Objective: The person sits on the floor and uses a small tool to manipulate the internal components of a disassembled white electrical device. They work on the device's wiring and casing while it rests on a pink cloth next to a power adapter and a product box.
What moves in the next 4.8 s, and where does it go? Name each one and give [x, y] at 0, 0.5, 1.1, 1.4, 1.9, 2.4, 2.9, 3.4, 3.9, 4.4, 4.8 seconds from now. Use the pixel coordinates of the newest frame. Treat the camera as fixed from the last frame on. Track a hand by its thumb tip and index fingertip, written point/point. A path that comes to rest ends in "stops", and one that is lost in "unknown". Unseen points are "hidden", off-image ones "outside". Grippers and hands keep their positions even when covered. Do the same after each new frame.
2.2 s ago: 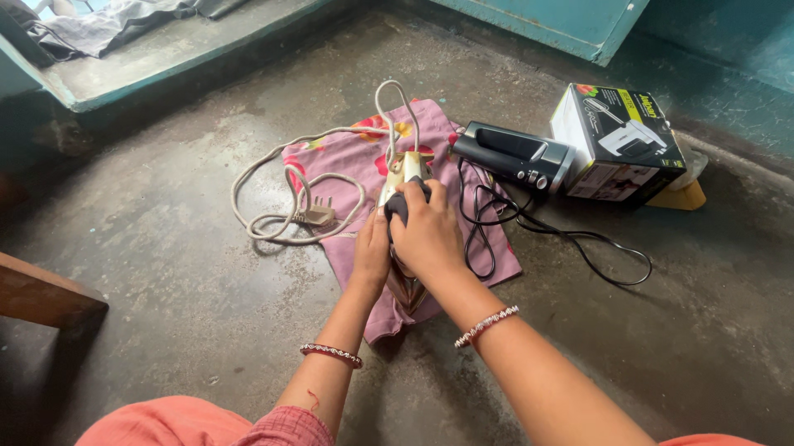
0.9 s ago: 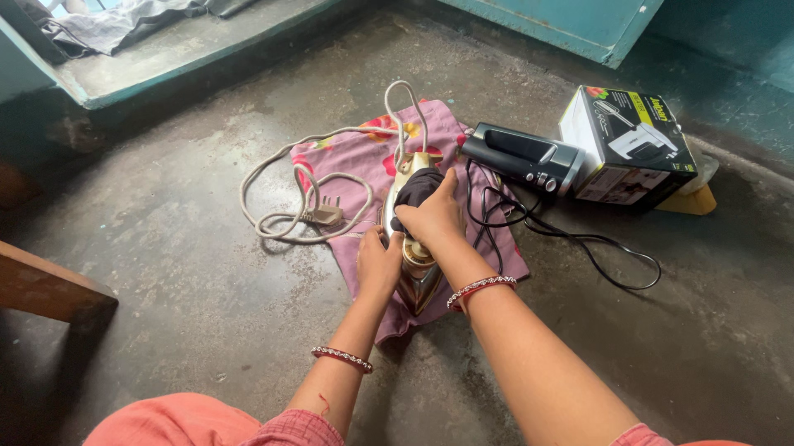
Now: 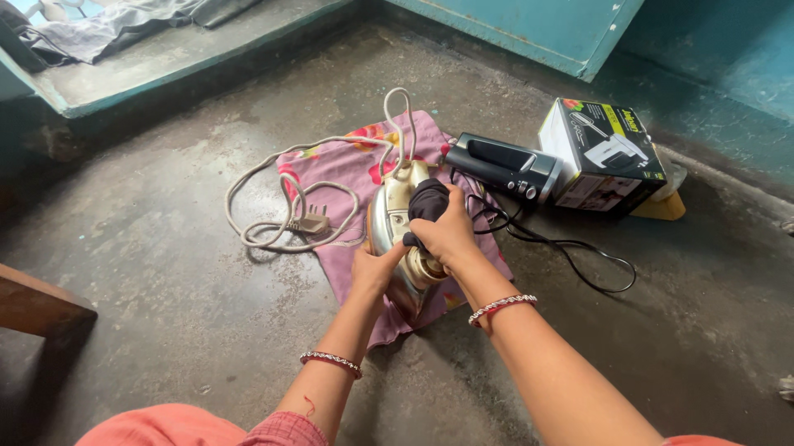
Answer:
cream electric clothes iron: [407, 234] [406, 230] [417, 229] [440, 231] [438, 232] [440, 229] [440, 232] [441, 229] [445, 227] [439, 233] [438, 235]
black wiping cloth: [428, 202] [444, 209] [456, 223] [469, 235] [462, 229] [419, 218] [424, 187] [419, 201] [413, 214] [422, 172] [420, 174]
left hand: [408, 243]/[385, 249] [414, 239]/[368, 240] [421, 241]/[373, 212] [441, 260]/[405, 222] [437, 254]/[400, 220] [427, 254]/[401, 225] [443, 267]/[406, 220] [436, 266]/[404, 220] [429, 250]/[401, 222] [440, 266]/[406, 225] [430, 244]/[407, 224]
right hand: [415, 222]/[444, 184] [430, 224]/[449, 190] [446, 237]/[467, 209] [453, 248]/[481, 221] [450, 241]/[482, 215] [416, 248]/[419, 208] [427, 202]/[444, 166] [423, 222]/[430, 186] [419, 235]/[428, 195] [426, 186]/[443, 158] [424, 187]/[439, 155]

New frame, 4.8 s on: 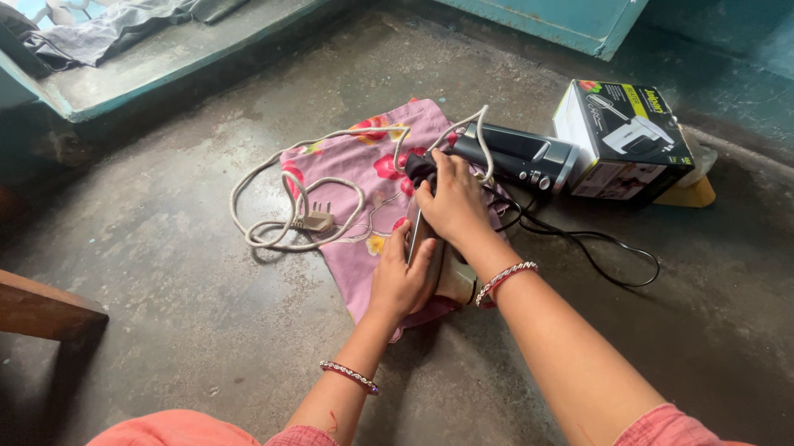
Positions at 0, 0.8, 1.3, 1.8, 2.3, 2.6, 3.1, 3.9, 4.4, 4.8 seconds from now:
black wiping cloth: [419, 170] [414, 196] [410, 216] [410, 224] [413, 208] [419, 198] [416, 202] [414, 217] [419, 196] [421, 192]
left hand: [431, 243]/[407, 222] [412, 239]/[407, 221] [408, 246]/[402, 231] [408, 247]/[406, 237] [417, 246]/[408, 230] [424, 248]/[409, 228] [421, 249]/[407, 230] [416, 247]/[404, 232] [424, 247]/[407, 230] [425, 248]/[409, 232]
right hand: [424, 183]/[439, 150] [421, 223]/[431, 173] [416, 245]/[420, 193] [420, 256]/[422, 205] [425, 237]/[423, 187] [428, 224]/[424, 177] [426, 229]/[419, 181] [425, 242]/[422, 190] [429, 218]/[426, 171] [432, 218]/[428, 170]

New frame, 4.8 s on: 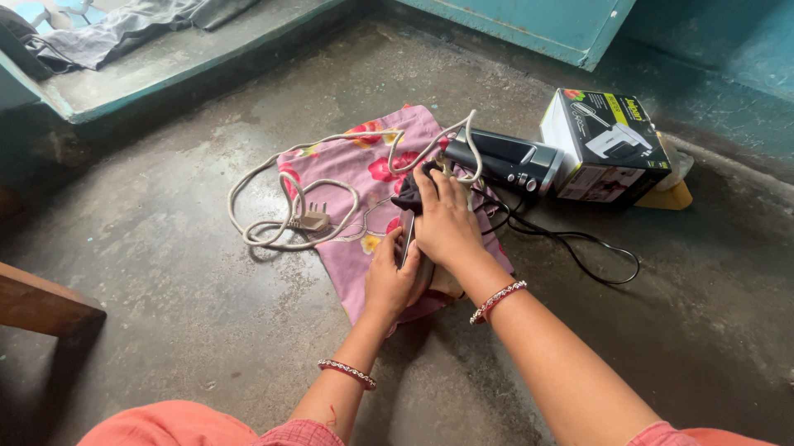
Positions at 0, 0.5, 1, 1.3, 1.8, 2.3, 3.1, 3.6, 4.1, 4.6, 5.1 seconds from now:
black wiping cloth: [412, 191] [408, 210] [404, 229] [408, 225] [409, 202] [415, 189] [406, 228] [411, 238] [415, 234] [414, 214] [417, 219]
left hand: [416, 244]/[400, 229] [404, 240]/[398, 228] [401, 245]/[398, 231] [404, 244]/[399, 228] [414, 243]/[399, 229] [417, 243]/[400, 230] [395, 245]/[397, 236] [395, 244]/[395, 231] [398, 241]/[397, 229] stops
right hand: [423, 216]/[419, 170] [416, 236]/[419, 188] [418, 258]/[419, 209] [423, 252]/[421, 202] [424, 226]/[417, 179] [428, 210]/[424, 166] [419, 258]/[417, 209] [418, 273]/[420, 223] [420, 268]/[424, 219] [419, 239]/[433, 194] [420, 246]/[433, 202]

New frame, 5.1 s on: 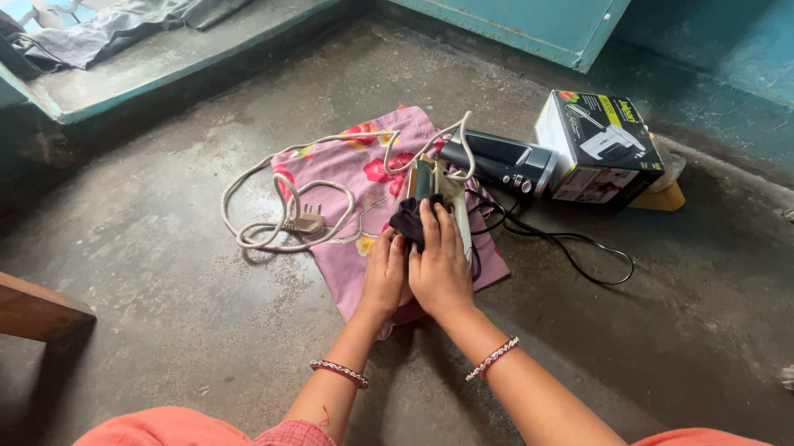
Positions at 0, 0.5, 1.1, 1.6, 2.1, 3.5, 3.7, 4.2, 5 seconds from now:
black wiping cloth: [411, 219] [407, 249] [406, 246] [409, 221] [413, 213] [416, 234] [411, 229] [415, 208] [421, 242]
right hand: [414, 246]/[427, 202] [410, 283]/[420, 231] [414, 273]/[422, 223] [414, 244]/[426, 199] [416, 235]/[430, 191] [422, 251]/[420, 214] [423, 244]/[414, 211] [425, 220]/[421, 186] [412, 270]/[412, 236]

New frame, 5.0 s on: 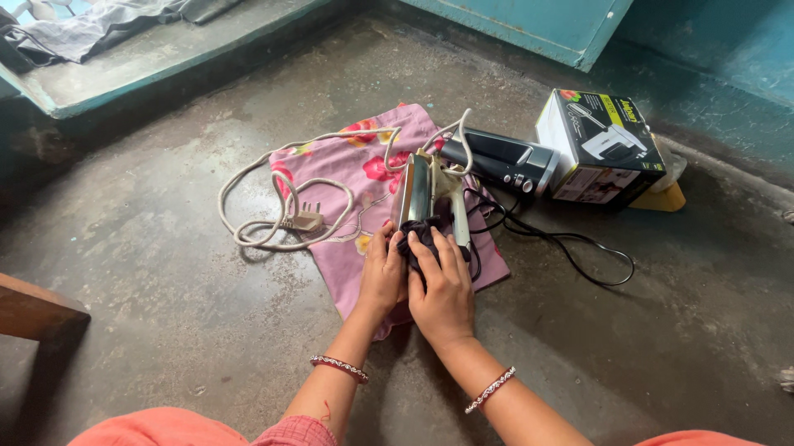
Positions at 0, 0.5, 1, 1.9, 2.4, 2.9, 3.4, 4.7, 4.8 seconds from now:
black wiping cloth: [422, 240] [419, 234] [423, 199] [420, 236] [418, 241] [414, 215] [414, 193] [416, 227] [414, 218]
right hand: [413, 269]/[413, 234] [420, 257]/[414, 224] [423, 211]/[429, 184] [409, 266]/[412, 233] [418, 264]/[421, 230] [423, 235]/[419, 202] [429, 203]/[420, 176] [419, 246]/[415, 217] [421, 239]/[415, 209]

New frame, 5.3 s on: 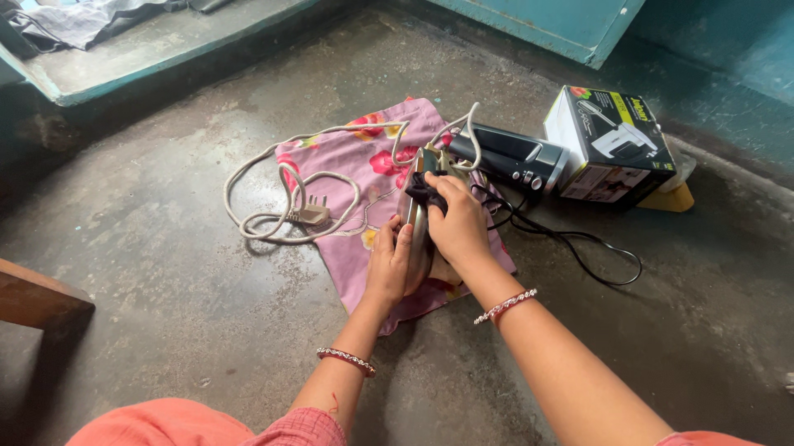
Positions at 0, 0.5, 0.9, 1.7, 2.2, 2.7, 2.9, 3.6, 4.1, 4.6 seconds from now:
black wiping cloth: [423, 192] [422, 211] [423, 229] [427, 231] [426, 217] [425, 232] [425, 244] [430, 244] [438, 257] [438, 232]
left hand: [407, 229]/[398, 220] [406, 231]/[399, 222] [403, 234]/[397, 222] [406, 231]/[398, 221] [400, 228]/[394, 219] [399, 229]/[394, 218] [398, 229]/[395, 218] [413, 227]/[409, 186] [418, 248]/[442, 217] [429, 250]/[434, 191]
right hand: [435, 205]/[429, 177] [430, 232]/[427, 199] [423, 254]/[423, 219] [426, 266]/[416, 229] [423, 236]/[418, 202] [411, 260]/[414, 224] [413, 274]/[410, 240] [422, 249]/[428, 214] [423, 273]/[454, 221] [442, 245]/[446, 203]

